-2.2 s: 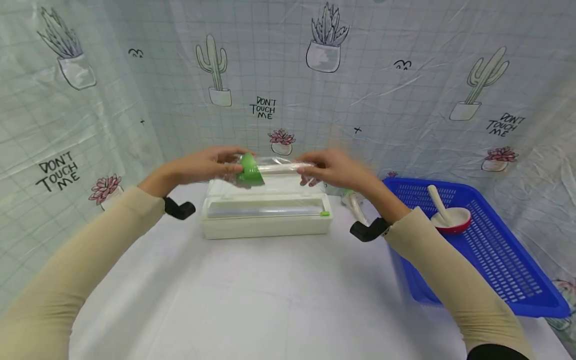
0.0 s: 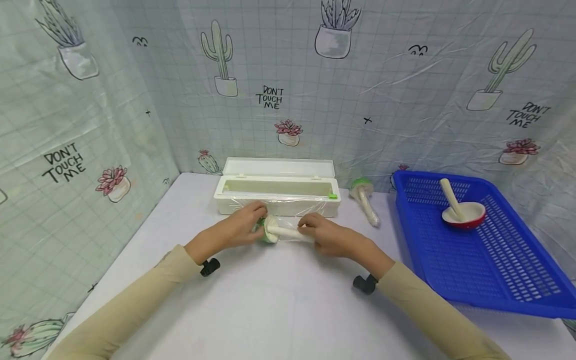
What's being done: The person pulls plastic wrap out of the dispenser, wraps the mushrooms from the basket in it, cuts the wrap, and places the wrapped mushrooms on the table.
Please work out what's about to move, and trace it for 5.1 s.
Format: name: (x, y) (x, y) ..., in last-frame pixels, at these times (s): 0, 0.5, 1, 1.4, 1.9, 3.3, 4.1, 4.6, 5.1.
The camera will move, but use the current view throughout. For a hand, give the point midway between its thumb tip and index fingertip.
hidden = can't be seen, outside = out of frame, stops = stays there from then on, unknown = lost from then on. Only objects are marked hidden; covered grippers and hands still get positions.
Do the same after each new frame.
green-capped toy mushroom: (284, 232) (277, 228) (280, 232) (279, 233) (283, 219) (287, 232) (285, 228) (268, 220) (268, 220)
left hand: (262, 225) (266, 234) (263, 238) (265, 236) (264, 212) (269, 233) (226, 192) stops
right hand: (304, 238) (302, 232) (317, 225) (302, 231) (303, 222) (305, 229) (311, 224) (331, 200) (314, 199)

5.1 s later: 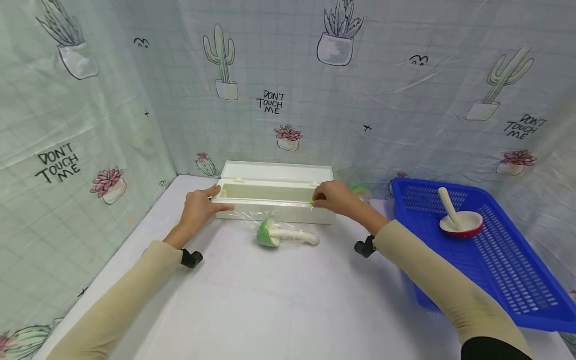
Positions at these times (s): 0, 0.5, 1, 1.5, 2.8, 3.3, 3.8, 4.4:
white plastic wrap dispenser with green slide cutter: (275, 199) (275, 199) (273, 197) (284, 196) stops
right hand: (313, 205) (300, 205) (274, 202) (220, 201) (223, 198) (231, 198) (223, 198) (233, 200)

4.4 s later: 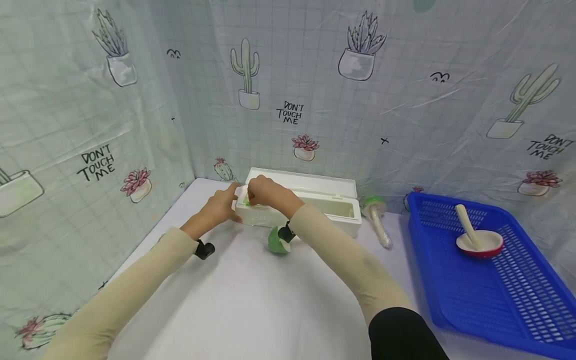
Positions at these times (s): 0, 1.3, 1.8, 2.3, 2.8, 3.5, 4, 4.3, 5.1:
green-capped toy mushroom: (279, 241) (285, 241) (291, 240) (297, 238) (297, 237) (296, 244) stops
clear plastic wrap sheet: (270, 234) (290, 240) (296, 235) (301, 232) (298, 231) (299, 237) (299, 237) (295, 244) (296, 243)
left hand: (241, 207) (272, 261) (276, 250) (277, 248) (279, 241) (277, 240) (285, 232) stops
right hand: (250, 205) (279, 231) (292, 231) (308, 228) (309, 230) (309, 226) (307, 237) (303, 257) (303, 259)

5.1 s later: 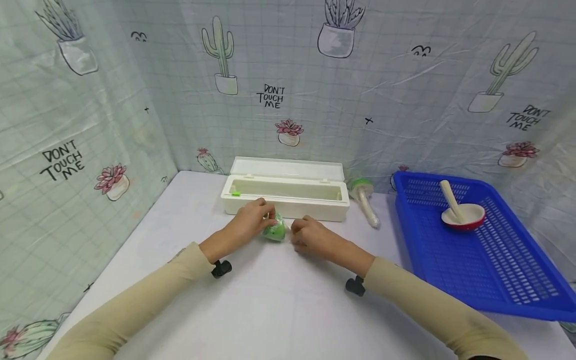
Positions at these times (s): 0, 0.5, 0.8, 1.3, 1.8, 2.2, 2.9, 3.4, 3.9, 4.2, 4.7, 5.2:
green-capped toy mushroom: (283, 232) (282, 225) (285, 227) (284, 224) (295, 231) (301, 227) (324, 216) (353, 214) (365, 207) (366, 209) (368, 215) (369, 218)
clear plastic wrap sheet: (284, 232) (285, 226) (286, 228) (287, 224) (298, 230) (304, 226) (328, 217) (356, 215) (366, 209) (367, 211) (368, 217) (369, 220)
left hand: (273, 224) (270, 222) (269, 222) (272, 221) (284, 223) (292, 227) (316, 212) (344, 206) (359, 199) (361, 198) (362, 206) (359, 207)
right hand: (292, 247) (294, 234) (293, 235) (296, 227) (308, 229) (312, 225) (338, 222) (367, 223) (376, 226) (374, 226) (377, 231) (376, 232)

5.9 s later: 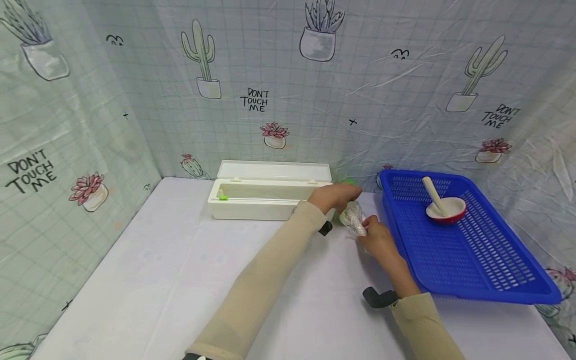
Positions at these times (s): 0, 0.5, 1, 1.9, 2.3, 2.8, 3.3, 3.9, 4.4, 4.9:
left hand: (343, 205) (338, 198) (284, 193) (263, 198) (260, 192) (261, 182) (262, 176) (259, 175) (258, 179) (238, 185)
right hand: (362, 233) (357, 221) (320, 196) (292, 197) (288, 199) (292, 192) (290, 194) (299, 183) (303, 180) (305, 178)

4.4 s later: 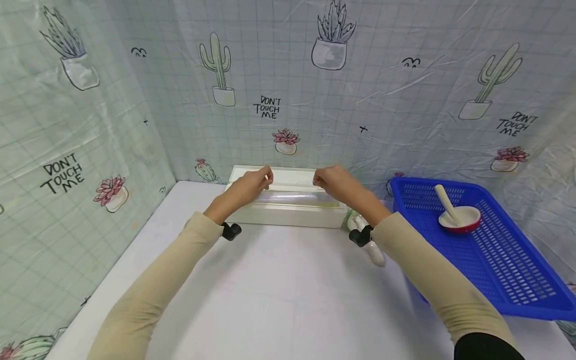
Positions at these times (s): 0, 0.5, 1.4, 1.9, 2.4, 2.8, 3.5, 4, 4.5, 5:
left hand: (269, 184) (250, 189) (244, 185) (242, 180) stops
right hand: (313, 185) (315, 183) (316, 182) (318, 181) (319, 180) (319, 179) (320, 177) stops

